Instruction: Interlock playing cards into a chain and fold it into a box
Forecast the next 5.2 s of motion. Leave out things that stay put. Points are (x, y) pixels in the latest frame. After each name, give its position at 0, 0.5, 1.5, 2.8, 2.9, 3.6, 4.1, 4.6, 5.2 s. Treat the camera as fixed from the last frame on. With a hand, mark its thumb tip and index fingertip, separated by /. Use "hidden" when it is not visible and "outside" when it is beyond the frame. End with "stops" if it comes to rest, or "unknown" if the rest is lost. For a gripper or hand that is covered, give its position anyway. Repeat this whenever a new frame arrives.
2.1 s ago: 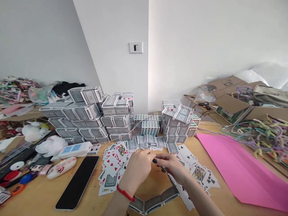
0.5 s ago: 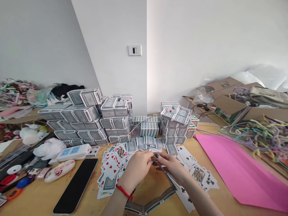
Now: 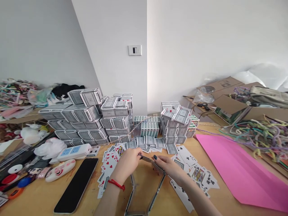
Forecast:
interlocked playing card chain loop: (145, 186) (149, 185) (154, 180) (155, 181) stops
left hand: (138, 156)/(142, 158) (141, 155)/(145, 156) (146, 149)/(150, 145) (146, 149)/(150, 147) (146, 149)/(150, 147) (147, 149)/(151, 147) (148, 149)/(153, 149) (148, 149)/(152, 148) (148, 148)/(151, 151)
right hand: (154, 156)/(153, 165) (154, 158)/(153, 164) (161, 152)/(156, 157) (159, 153)/(155, 161) (159, 153)/(155, 162) (159, 153)/(156, 162) (161, 151)/(158, 160) (161, 151)/(158, 162) (162, 150)/(158, 159)

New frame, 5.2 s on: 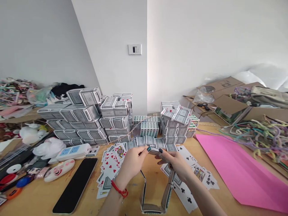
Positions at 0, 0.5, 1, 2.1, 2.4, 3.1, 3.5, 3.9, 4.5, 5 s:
interlocked playing card chain loop: (156, 181) (156, 181) (149, 176) (154, 167) (154, 167) (156, 168) (153, 170) stops
left hand: (148, 148)/(151, 151) (148, 149)/(152, 150) (142, 146)/(146, 142) (143, 142)/(145, 137) stops
right hand: (161, 150)/(158, 159) (161, 151)/(156, 159) (160, 153)/(155, 152) (163, 154)/(161, 147) (164, 153)/(161, 147) (165, 153)/(162, 147) (162, 155)/(159, 151) stops

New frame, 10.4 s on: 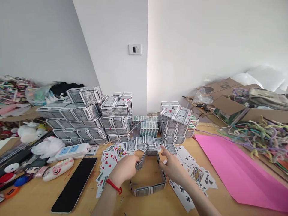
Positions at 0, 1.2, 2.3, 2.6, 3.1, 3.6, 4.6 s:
right hand: (161, 162)/(160, 147) (166, 150)/(160, 152) (164, 152)/(159, 149) (165, 154)/(160, 151) (165, 158)/(158, 157) (162, 155)/(156, 157) (162, 159)/(159, 157)

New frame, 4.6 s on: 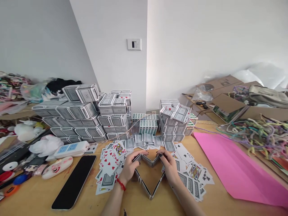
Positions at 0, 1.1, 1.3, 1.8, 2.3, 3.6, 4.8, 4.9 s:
flat panel of joined playing cards: (176, 112) (176, 112) (176, 112) (176, 112) (176, 112) (176, 112) (170, 132) (164, 143)
left hand: (139, 162)/(147, 153) (139, 159)/(146, 159) (138, 160)/(144, 152) (137, 157)/(145, 152) (137, 158)/(145, 155) stops
right hand: (161, 157)/(158, 155) (160, 162)/(157, 159) (160, 160)/(156, 155) (162, 161)/(154, 156) (160, 161)/(153, 159) (173, 128)/(176, 118) (175, 148)/(170, 144) (172, 158)/(166, 154)

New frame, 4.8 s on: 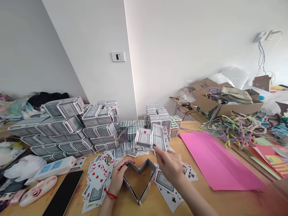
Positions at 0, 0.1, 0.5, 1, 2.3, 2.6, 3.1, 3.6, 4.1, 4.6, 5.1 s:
interlocked playing card chain loop: (140, 179) (139, 179) (140, 180) (139, 181) (142, 184) (142, 184) (142, 184) (142, 184) (138, 194) (140, 186) (139, 185)
flat panel of joined playing cards: (152, 137) (147, 149) (152, 155) (156, 159) (134, 176) (135, 175) (135, 175) (136, 175) (136, 175) (148, 154) (155, 150)
green patterned card box: (176, 121) (176, 121) (176, 121) (176, 121) (176, 121) (176, 121) (179, 124) (180, 126) stops
left hand: (128, 165)/(133, 162) (128, 166)/(133, 163) (126, 167)/(130, 161) (125, 167)/(129, 161) (130, 175)/(131, 177) (129, 176)/(131, 177) (130, 176)/(131, 177) (130, 175)/(132, 177) (126, 171)/(132, 176) (126, 165)/(131, 159) (122, 164)/(130, 163)
right hand: (157, 152)/(153, 149) (155, 162)/(150, 158) (160, 167)/(157, 163) (162, 174)/(159, 173) (175, 138)/(175, 131) (172, 131)/(171, 126) (174, 134)/(175, 128) (172, 144)/(172, 142) (144, 163)/(145, 167) (155, 159)/(156, 159) (156, 157)/(156, 154)

